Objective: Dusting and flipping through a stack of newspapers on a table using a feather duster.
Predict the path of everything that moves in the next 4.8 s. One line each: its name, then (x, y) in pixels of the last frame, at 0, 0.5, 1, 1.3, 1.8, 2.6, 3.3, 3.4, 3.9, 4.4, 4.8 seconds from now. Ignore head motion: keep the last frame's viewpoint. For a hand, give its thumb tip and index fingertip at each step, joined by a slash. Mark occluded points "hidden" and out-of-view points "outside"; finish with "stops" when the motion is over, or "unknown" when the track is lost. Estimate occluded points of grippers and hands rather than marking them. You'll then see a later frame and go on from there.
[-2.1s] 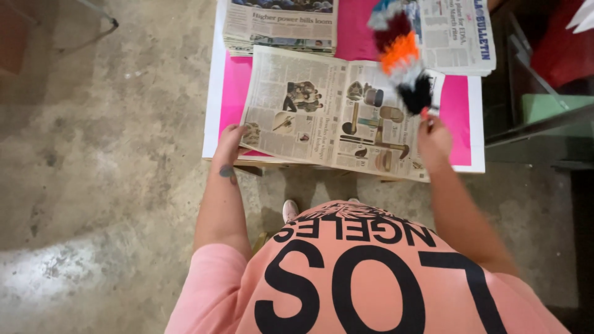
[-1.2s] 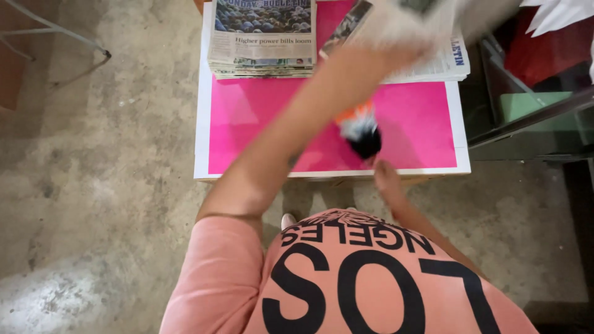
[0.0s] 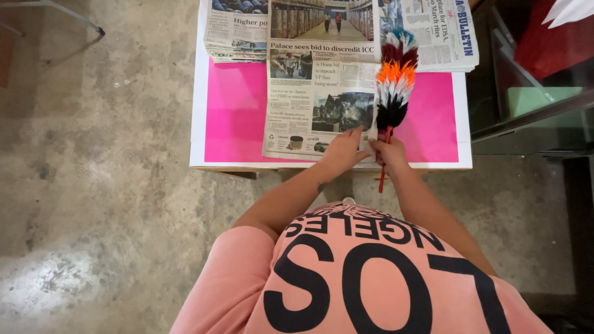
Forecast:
multicolored feather duster: (394, 93) (392, 89) (391, 82) (404, 82) (473, 93) (305, 63) (311, 36) (298, 39) (394, 124) (429, 98) (428, 62)
Manila Bulletin newspaper with 'Palace sees bid' headline: (321, 67) (319, 69) (319, 69) (322, 71) (314, 82) (310, 75) (310, 78) (313, 81) (325, 77) (333, 79) (334, 83)
left hand: (369, 153)/(360, 127) (353, 131)/(352, 130) (349, 126)/(351, 126) (319, 120)/(317, 115) (212, 140)/(213, 136) (210, 143)/(205, 140) (210, 151)/(210, 141) (210, 148)/(211, 140) (216, 141)/(212, 135) (275, 134)/(261, 120) (341, 181)/(351, 154)
right hand: (372, 142)/(378, 139) (369, 127)/(372, 133) (362, 118)/(369, 124) (376, 125)/(383, 123) (430, 120)/(431, 125) (336, 113)/(335, 106) (318, 87)/(317, 82) (314, 96)/(312, 92) (383, 177)/(385, 169) (410, 159)/(414, 148) (409, 116)/(411, 97)

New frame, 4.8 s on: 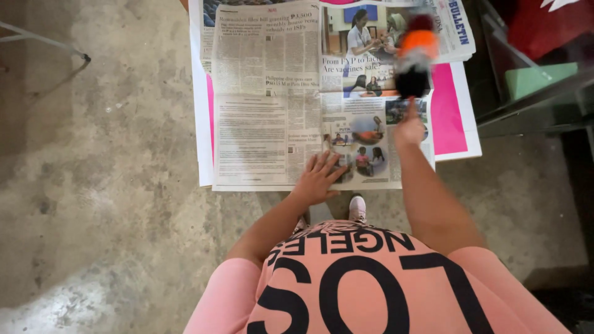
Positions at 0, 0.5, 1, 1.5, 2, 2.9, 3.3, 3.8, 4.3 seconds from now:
multicolored feather duster: (415, 62) (424, 58) (454, 91) (450, 87) (420, 55) (273, 151) (320, 111) (328, 77) (355, 36)
Manila Bulletin newspaper with 'Palace sees bid' headline: (320, 96) (312, 89) (314, 86) (305, 85) (302, 82) (313, 84) (316, 84) stops
left hand: (339, 194)/(347, 167) (336, 184)/(341, 159) (362, 181)/(374, 155) (357, 177)/(367, 152) (419, 160)/(412, 131) (220, 148)/(216, 149) (227, 155)/(222, 156) (216, 163)/(210, 162) (221, 166)/(201, 166)
right hand: (402, 119)/(402, 100) (432, 106)/(429, 107) (421, 154)/(438, 152) (424, 146)/(435, 146) (422, 131)/(426, 132) (344, 168)/(333, 159) (372, 159)/(360, 145) (365, 126)/(362, 114) (368, 99)/(366, 85)

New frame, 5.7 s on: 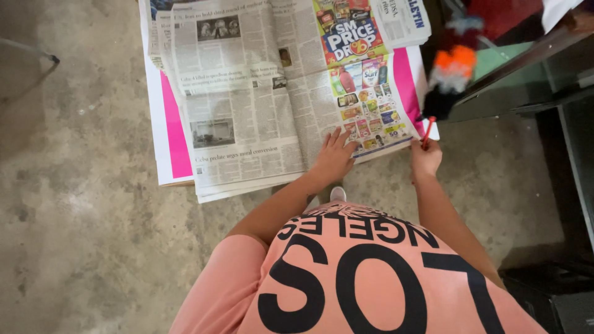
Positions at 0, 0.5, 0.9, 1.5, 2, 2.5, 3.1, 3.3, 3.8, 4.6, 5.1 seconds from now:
multicolored feather duster: (448, 81) (359, 38) (374, 13) (347, 36) (259, 93) (273, 139) (255, 60) (328, 58) (306, 148) (382, 73) (366, 36)
Manila Bulletin newspaper with 'Palace sees bid' headline: (287, 85) (269, 91) (270, 83) (258, 93) (280, 90) (276, 98) (266, 94) (270, 99) (264, 87) (258, 87) (259, 91)
left hand: (353, 161)/(356, 143) (364, 143)/(357, 118) (333, 103)/(323, 105) (235, 86)/(237, 79) (162, 165)/(164, 171) (161, 175)/(146, 168) (259, 167)/(255, 146) (259, 163)/(256, 144) (257, 150)/(253, 133) (348, 151)/(337, 128) (339, 116)/(342, 121)
right hand: (412, 140)/(420, 138) (364, 124)/(366, 127) (343, 103)/(355, 103) (336, 111)/(331, 112) (302, 146)/(303, 142) (327, 148)/(328, 143) (299, 107)/(303, 105) (340, 114)/(345, 115) (354, 182)/(358, 181) (365, 136)/(368, 139) (350, 109)/(353, 116)

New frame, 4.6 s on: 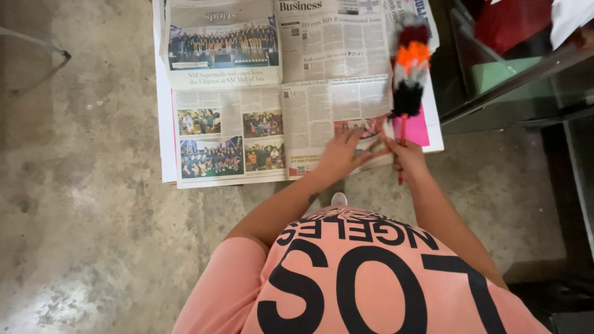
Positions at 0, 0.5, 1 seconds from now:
multicolored feather duster: (409, 76) (400, 38) (449, 49)
Manila Bulletin newspaper with 'Palace sees bid' headline: (282, 85) (286, 89) (305, 94)
left hand: (371, 154)/(361, 129) (365, 117)/(368, 122) (234, 118)/(239, 116)
right hand: (388, 139)/(391, 142) (378, 111)/(380, 118) (412, 117)/(418, 119)

